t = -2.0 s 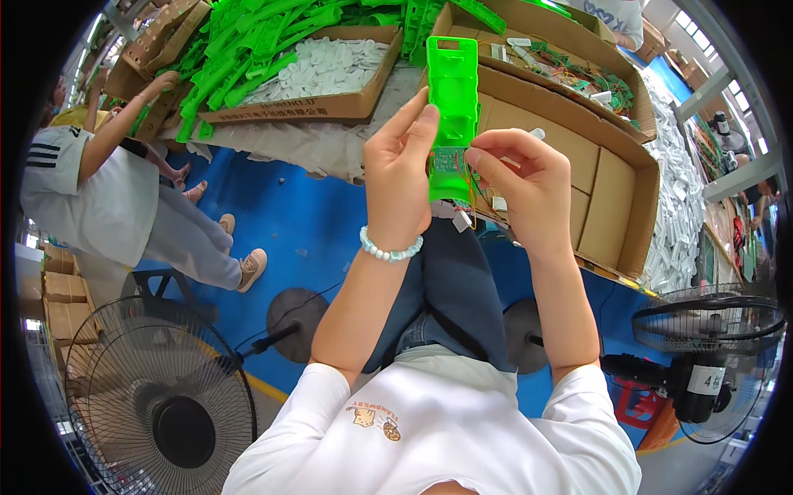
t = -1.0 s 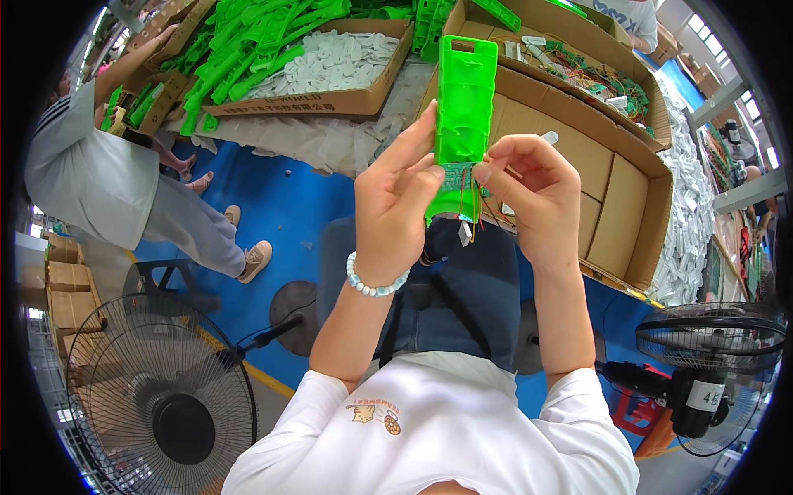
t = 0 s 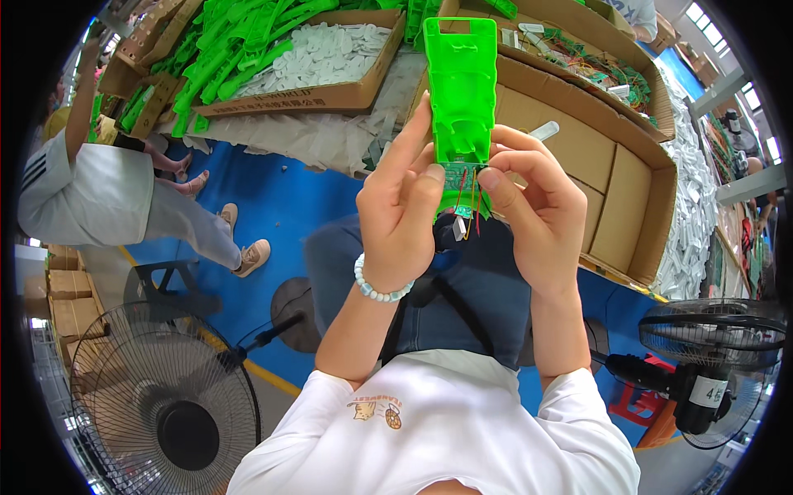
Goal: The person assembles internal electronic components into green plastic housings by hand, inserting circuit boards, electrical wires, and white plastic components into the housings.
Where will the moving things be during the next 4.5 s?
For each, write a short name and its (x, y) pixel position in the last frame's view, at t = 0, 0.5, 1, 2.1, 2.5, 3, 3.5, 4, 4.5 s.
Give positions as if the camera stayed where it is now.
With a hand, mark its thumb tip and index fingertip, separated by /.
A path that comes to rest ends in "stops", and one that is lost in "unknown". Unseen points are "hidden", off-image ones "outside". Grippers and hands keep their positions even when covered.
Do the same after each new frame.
green plastic housing: (461, 118) (465, 126) (459, 112) (424, 60) (404, 56) (477, 187) (468, 235) (459, 240) (449, 227)
green circuit board with wires: (461, 178) (459, 185) (459, 150) (428, 90) (423, 94) (442, 196) (453, 278) (441, 296) (436, 277)
white wired plastic component: (460, 228) (458, 228) (462, 228) (468, 182) (475, 173) (515, 146) (488, 161) (480, 172) hidden
small gray switch board with wires: hidden hidden hidden (590, 132) (598, 167) stops
left hand: (432, 170)/(421, 95) (428, 178)/(422, 102) (432, 135)/(436, 69) (404, 80)/(396, 25) (401, 81)/(371, 20) (470, 217)/(449, 144) (452, 247)/(460, 185) (431, 261)/(449, 206) (426, 248)/(422, 243)
right hand: (481, 179)/(486, 162) (479, 179)/(491, 156) (513, 143)/(515, 123) (590, 132)/(589, 115) (460, 188)/(479, 163) (522, 168)/(532, 143) (514, 179)/(505, 137) (469, 193)/(469, 173) (451, 224)/(444, 198)

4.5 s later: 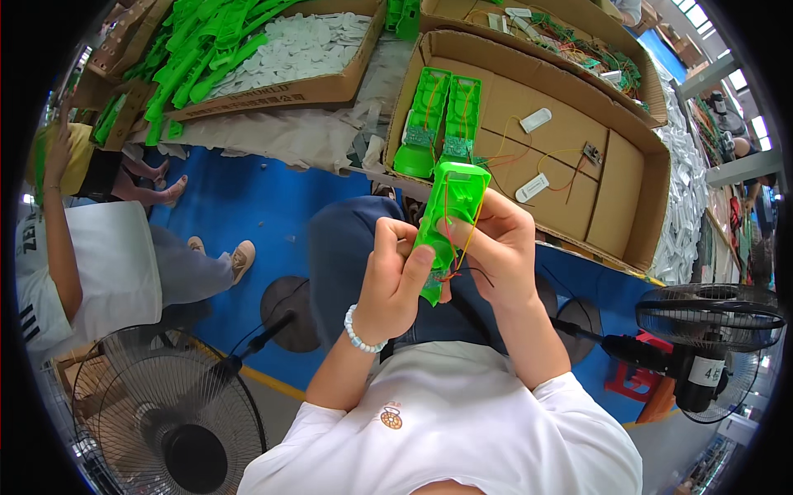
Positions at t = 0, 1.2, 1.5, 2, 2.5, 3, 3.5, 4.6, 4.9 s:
green plastic housing: (449, 226) (507, 96) (511, 135) (511, 135) (511, 135) (502, 134) (397, 156) (239, 223) (228, 207)
green circuit board with wires: (435, 277) (493, 177) (507, 152) (507, 152) (507, 152) (503, 143) (436, 199) (263, 232) (250, 215)
green circuit board with wires: hidden (594, 183) (570, 212) (543, 238) (553, 220) hidden hidden hidden hidden
white wired plastic component: (535, 120) (568, 165) (568, 183) (565, 219) hidden hidden hidden hidden hidden
left hand: (424, 248)/(418, 241) (512, 116)/(491, 62) (558, 221)/(571, 194) (527, 248)/(541, 223) (523, 233)/(529, 209) (458, 259)/(463, 252) (388, 229)/(413, 168) (238, 224)/(257, 194) (215, 208)/(239, 176)
right hand: (450, 223)/(441, 195) (593, 191)/(597, 179) (568, 224)/(575, 207) (541, 251)/(547, 233) (572, 229)/(576, 212) (509, 154)/(526, 130) (466, 201)/(467, 154) (325, 40)/(320, 26) (318, 25)/(319, 17)

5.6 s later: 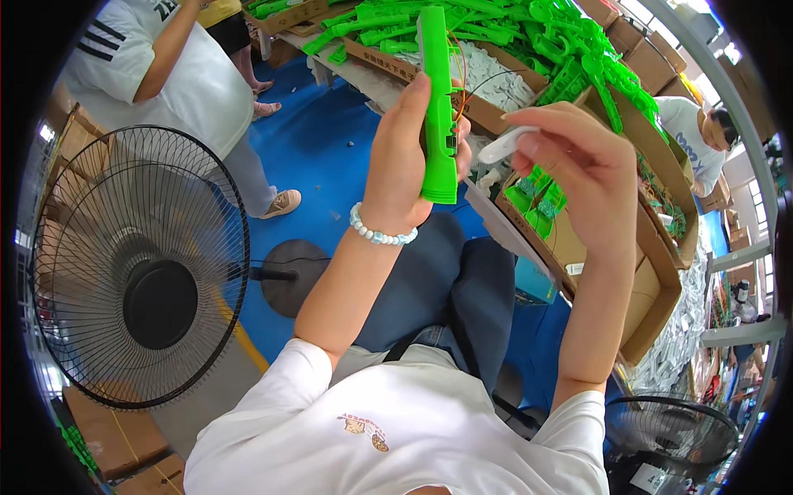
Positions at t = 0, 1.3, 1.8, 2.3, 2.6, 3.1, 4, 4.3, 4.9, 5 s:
green plastic housing: (437, 105) (495, 141) (479, 150) (500, 142) (526, 164) (571, 226) stops
green plastic housing: (548, 208) (548, 208) (548, 208) (548, 208) (548, 208) (554, 198) (389, 175) (381, 172) (445, 141) (455, 145)
green circuit board with wires: hidden hidden (480, 171) (507, 184) (531, 204) hidden hidden hidden hidden hidden
white oval port cover: (506, 145) (506, 174) (466, 161) (488, 181) (516, 201) hidden hidden hidden hidden hidden
white oval port cover: hidden hidden hidden hidden hidden hidden hidden hidden (496, 139) (491, 166)
left hand: (416, 73)/(464, 88) (466, 122)/(498, 127) (444, 122)/(498, 124) (455, 155)/(505, 122) (491, 173)/(506, 151) (471, 196)/(485, 185) (369, 165)/(392, 156) (368, 163)/(389, 157) (434, 119)/(452, 123) (444, 121)/(459, 120)
right hand: (526, 138)/(514, 117) (509, 166)/(515, 175) (514, 176)/(519, 165) (492, 205)/(524, 173) (527, 223)/(551, 207) (549, 229)/(563, 215) (531, 90)/(524, 88) (521, 102)/(520, 95) (505, 143)/(495, 128) (499, 167)/(489, 151)

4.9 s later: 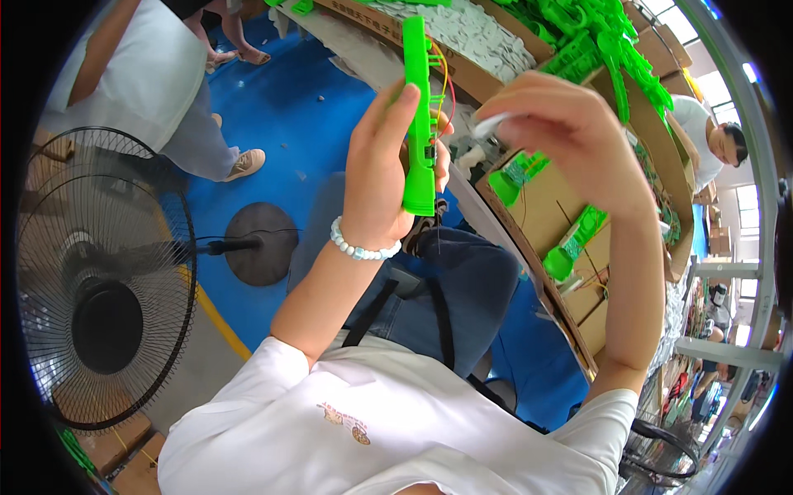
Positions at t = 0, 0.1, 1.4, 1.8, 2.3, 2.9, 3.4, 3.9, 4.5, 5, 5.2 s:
green plastic housing: (420, 118) (434, 123) (455, 160) (456, 167) (450, 152) (555, 196) (558, 189) stops
white oval port cover: (491, 124) (480, 160) (469, 196) (457, 195) (436, 209) (539, 199) (533, 190) stops
left hand: (406, 88)/(431, 92) (421, 92)/(442, 89) (437, 144)/(437, 103) (438, 151)/(486, 144) (407, 172)/(480, 113) (448, 195)/(465, 179) (474, 222)/(493, 212) (510, 207)/(527, 203) (628, 132)/(634, 136) (602, 109)/(609, 112) (613, 102)/(627, 98)
right hand: (502, 130)/(491, 107) (491, 161)/(480, 139) (477, 180)/(478, 180) (479, 184)/(478, 173) (445, 228)/(496, 188) (549, 222)/(566, 218) (600, 264)/(608, 252) (596, 301)/(603, 311) (596, 307)/(601, 302) (604, 308)/(607, 304) (607, 308)/(609, 302)

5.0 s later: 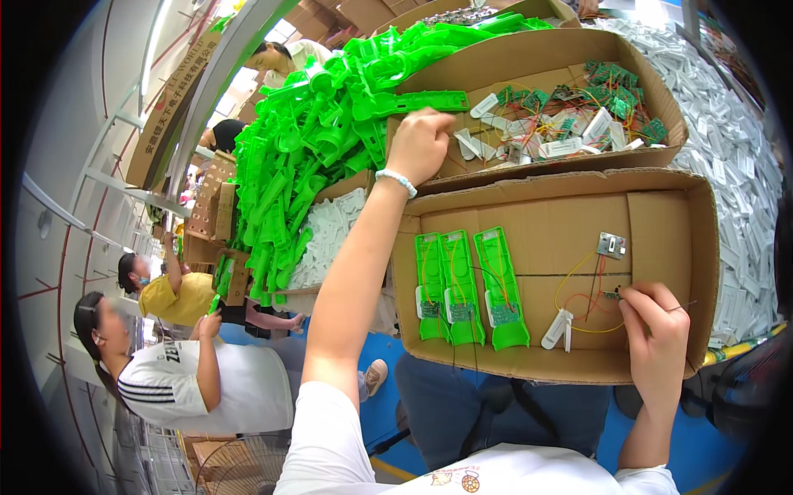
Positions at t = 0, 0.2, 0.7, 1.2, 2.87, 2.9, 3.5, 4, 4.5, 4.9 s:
green plastic housing: (419, 103) (427, 102) (430, 97) (428, 139) (418, 346) (419, 346) (390, 336) (366, 333) (434, 369) (433, 369)
green circuit board with wires: (612, 295) (615, 286) (610, 300) (629, 293) (442, 384) (442, 384) (410, 352) (400, 348) (453, 408) (454, 403)
white wired plastic component: (566, 332) (566, 332) (566, 332) (573, 345) (453, 411) (451, 410) (461, 393) (488, 340) (422, 375) (425, 362)
left hand: (441, 134)/(450, 122) (434, 119)/(435, 92) (412, 109)/(420, 79) (467, 144)/(453, 125) (420, 378)/(398, 338) (420, 377)/(399, 335) (378, 353)/(363, 284) (373, 343)/(338, 302) (431, 392)/(423, 339) (438, 390)/(415, 343)
right hand: (629, 305)/(629, 296) (631, 303)/(629, 292) (630, 311)/(628, 302) (647, 302)/(648, 296) (460, 377)/(466, 344) (459, 377)/(465, 339) (542, 346)/(552, 303) (494, 371)/(486, 345) (435, 403)/(420, 367) (438, 381)/(432, 360)

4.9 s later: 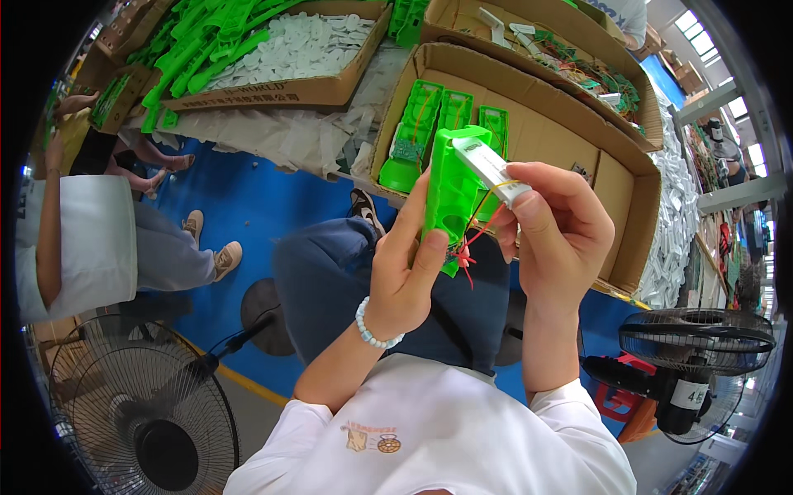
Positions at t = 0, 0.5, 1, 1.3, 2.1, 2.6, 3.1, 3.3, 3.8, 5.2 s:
green plastic housing: (452, 198) (432, 195) (441, 213) (433, 215) (426, 240) (439, 247) (445, 242) (434, 241) (346, 225) (293, 192)
green circuit board with wires: (454, 254) (433, 244) (433, 268) (425, 281) (414, 304) (421, 310) (427, 302) (424, 294) (358, 261) (316, 234)
white wired plastic component: (492, 171) (482, 167) (506, 208) (527, 162) (438, 159) (452, 175) (457, 181) (441, 176) hidden hidden
left hand: (436, 232)/(417, 167) (423, 222)/(404, 164) (418, 226)/(420, 174) (409, 248)/(415, 178) (394, 260)/(419, 196) (401, 267)/(411, 212) (416, 262)/(420, 212) (395, 247)/(429, 215) (317, 231)/(357, 217) (255, 177)/(306, 148)
right hand: (517, 193)/(512, 167) (489, 213)/(506, 194) (489, 225)/(525, 233) (523, 172)/(541, 169) (479, 184)/(472, 143) (445, 212)/(435, 191) (443, 231)/(453, 177) (462, 218)/(466, 179) (494, 184)/(494, 160) (410, 225)/(405, 180)

